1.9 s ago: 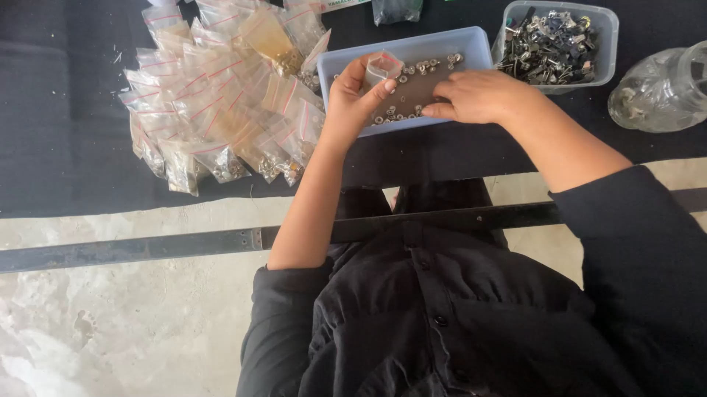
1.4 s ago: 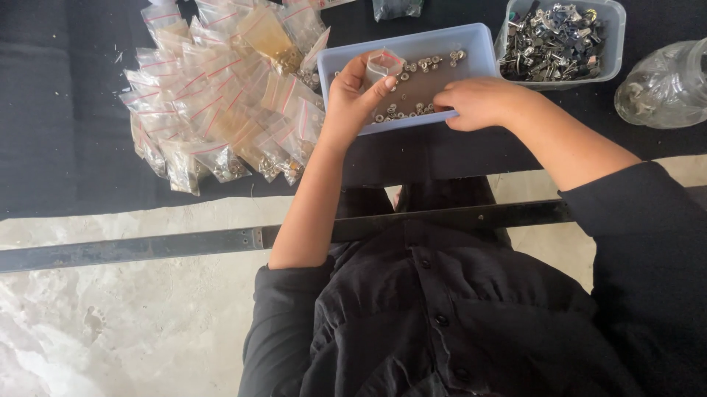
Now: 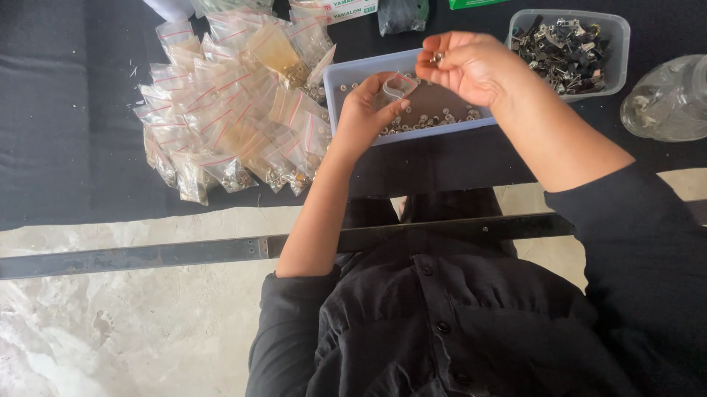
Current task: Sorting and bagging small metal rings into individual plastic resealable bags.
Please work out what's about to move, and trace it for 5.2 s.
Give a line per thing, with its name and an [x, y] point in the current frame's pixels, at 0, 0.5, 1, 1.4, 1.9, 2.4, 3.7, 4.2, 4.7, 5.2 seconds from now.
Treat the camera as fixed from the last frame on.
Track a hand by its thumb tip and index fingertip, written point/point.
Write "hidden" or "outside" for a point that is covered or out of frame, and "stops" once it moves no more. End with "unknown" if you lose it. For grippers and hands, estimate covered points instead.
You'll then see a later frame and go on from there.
small clear zip bag: [399, 88] [397, 93] [396, 95] [395, 93] [399, 85] [400, 48] [371, 104] [309, 118] [300, 125] [310, 121]
small clear zip bag: hidden hidden hidden hidden hidden hidden hidden [260, 156] [277, 166] [329, 169]
left hand: [407, 102]/[400, 80] [408, 102]/[399, 86] [407, 101]/[397, 95] [403, 100]/[403, 83] [408, 109]/[411, 102] [396, 96]/[373, 54] [313, 140]/[319, 142] [245, 158]/[253, 149] [262, 164]/[265, 165] [328, 161]/[328, 158]
right hand: [437, 66]/[425, 48] [413, 74]/[393, 87] [403, 75]/[389, 90] [426, 77]/[398, 88] [401, 69]/[413, 70] [417, 40]/[420, 45] [389, 94]/[381, 95] [325, 102]/[316, 104] [313, 107]/[306, 106] [340, 104]/[326, 86]

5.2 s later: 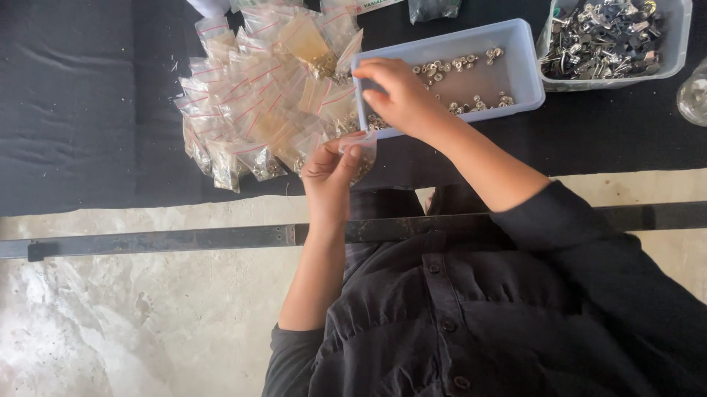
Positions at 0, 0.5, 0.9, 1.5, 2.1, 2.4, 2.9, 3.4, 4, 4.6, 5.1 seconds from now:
small clear zip bag: [357, 156] [404, 163] [421, 168] [425, 197] [417, 210] [424, 197] stops
left hand: [356, 148]/[356, 144] [406, 151]/[403, 143] [421, 158]/[427, 149] [429, 190]/[443, 194] [425, 217]/[437, 199] [420, 210]/[441, 187] [422, 210]/[440, 189] [432, 214]/[445, 189] stops
right hand: [369, 92]/[356, 73] [409, 155]/[404, 144] [425, 166]/[421, 157] [440, 178]/[423, 177] [423, 208]/[419, 210] [469, 77]/[456, 77] [488, 60]/[479, 57] [404, 100]/[399, 102] [434, 121]/[432, 123] [441, 126]/[458, 116] [462, 130]/[465, 121]

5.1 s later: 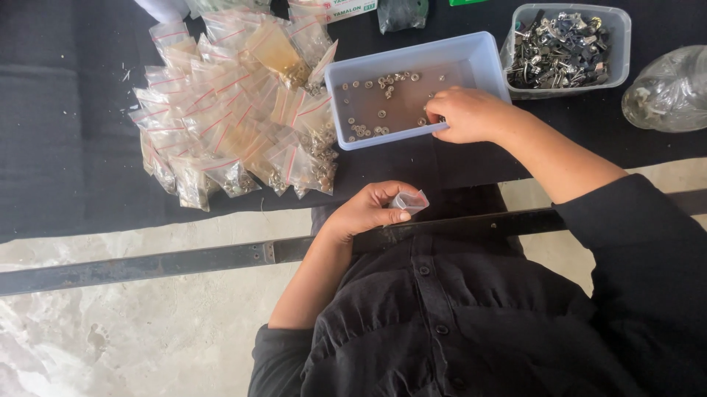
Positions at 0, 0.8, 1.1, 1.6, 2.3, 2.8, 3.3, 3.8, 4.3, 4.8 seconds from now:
small clear zip bag: [410, 202] [395, 150] [382, 85] [390, 83] [411, 92] [407, 85] stops
handful of small metal rings: hidden hidden [441, 94] [443, 85] [438, 92] [438, 63] [431, 60] [430, 59] [427, 64] [418, 70]
left hand: [415, 221]/[423, 197] [405, 166]/[410, 135] [391, 94]/[388, 75] [405, 91]/[399, 77] [419, 112]/[416, 82] [416, 103]/[404, 78] stops
right hand: [437, 135]/[439, 126] [418, 111]/[438, 117] [421, 63]/[427, 83] [436, 77]/[426, 75] [415, 82]/[421, 92] [440, 73]/[427, 54] [426, 76]/[412, 78] [420, 74]/[411, 79] [418, 75]/[407, 81] [417, 75]/[404, 80]

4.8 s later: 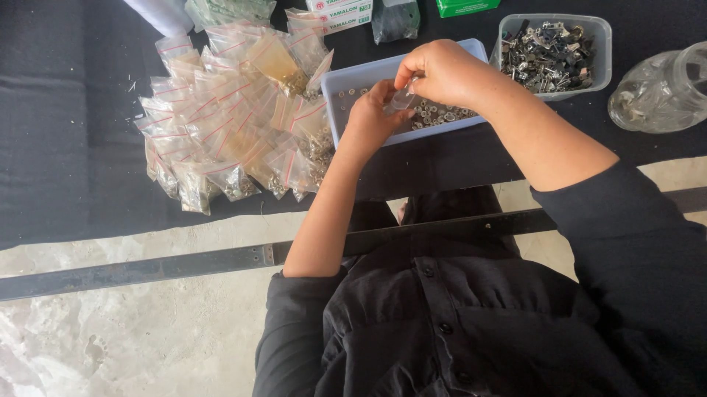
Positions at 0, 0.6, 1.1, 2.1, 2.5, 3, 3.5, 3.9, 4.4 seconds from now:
small clear zip bag: [402, 99] [402, 98] [405, 97] [395, 83] [391, 89] [294, 141] [325, 166] stops
left hand: [410, 114]/[400, 89] [410, 113]/[396, 97] [412, 115]/[401, 98] [403, 107]/[412, 87] [386, 90]/[393, 100] [283, 141]/[289, 132] [325, 152]/[323, 168] [277, 173]/[269, 159] [271, 171]/[277, 170]
right hand: [413, 86]/[401, 91] [409, 78]/[393, 91] [439, 88]/[398, 85] [409, 69]/[418, 78] [406, 84]/[407, 86] [479, 107]/[470, 102] [507, 151]/[497, 148] [496, 155]/[486, 155] [484, 161]/[475, 164]

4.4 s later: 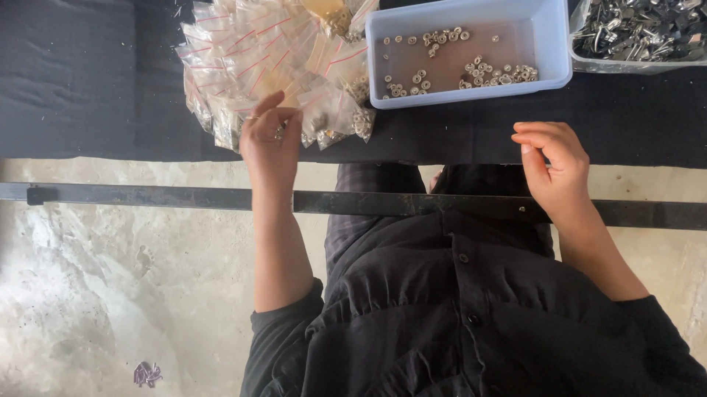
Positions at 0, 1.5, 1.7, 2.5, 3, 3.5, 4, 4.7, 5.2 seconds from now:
small clear zip bag: [283, 124] [451, 144] [441, 173] [433, 182] [434, 191] [431, 181] [434, 179] stops
left hand: [294, 118]/[300, 118] [451, 154]/[437, 149] [444, 174]/[457, 143] [436, 192]/[451, 175] [438, 197]/[460, 177] [437, 200]/[458, 172] [435, 195]/[450, 170] stops
right hand: [528, 138]/[517, 140] [453, 158]/[454, 150] [456, 172]/[459, 167] [437, 191]/[443, 189] [436, 204]/[449, 210] [430, 199]/[429, 200] [454, 48]/[440, 38] [464, 73]/[460, 77] [423, 111]/[445, 94]

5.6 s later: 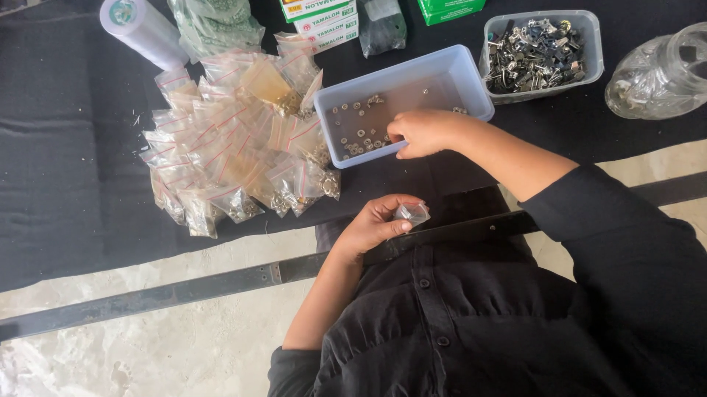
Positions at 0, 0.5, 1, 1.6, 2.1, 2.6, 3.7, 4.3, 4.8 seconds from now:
small clear zip bag: [412, 214] [412, 213] [387, 173] [369, 95] [363, 93] [361, 85] [383, 103] stops
handful of small metal rings: hidden hidden [416, 97] [413, 95] hidden hidden [402, 78] stops
left hand: [416, 229]/[423, 203] [416, 227]/[423, 202] [387, 181]/[396, 160] [381, 100]/[367, 80] [373, 97]/[360, 78] [370, 91]/[360, 73] [395, 112]/[383, 89] stops
right hand: [403, 157]/[400, 146] [385, 144]/[410, 140] [413, 67]/[403, 82] [402, 80]/[397, 84] [379, 133]/[382, 134] [404, 133]/[398, 139] [414, 91]/[396, 100] [404, 86]/[394, 96] [400, 84]/[391, 93]

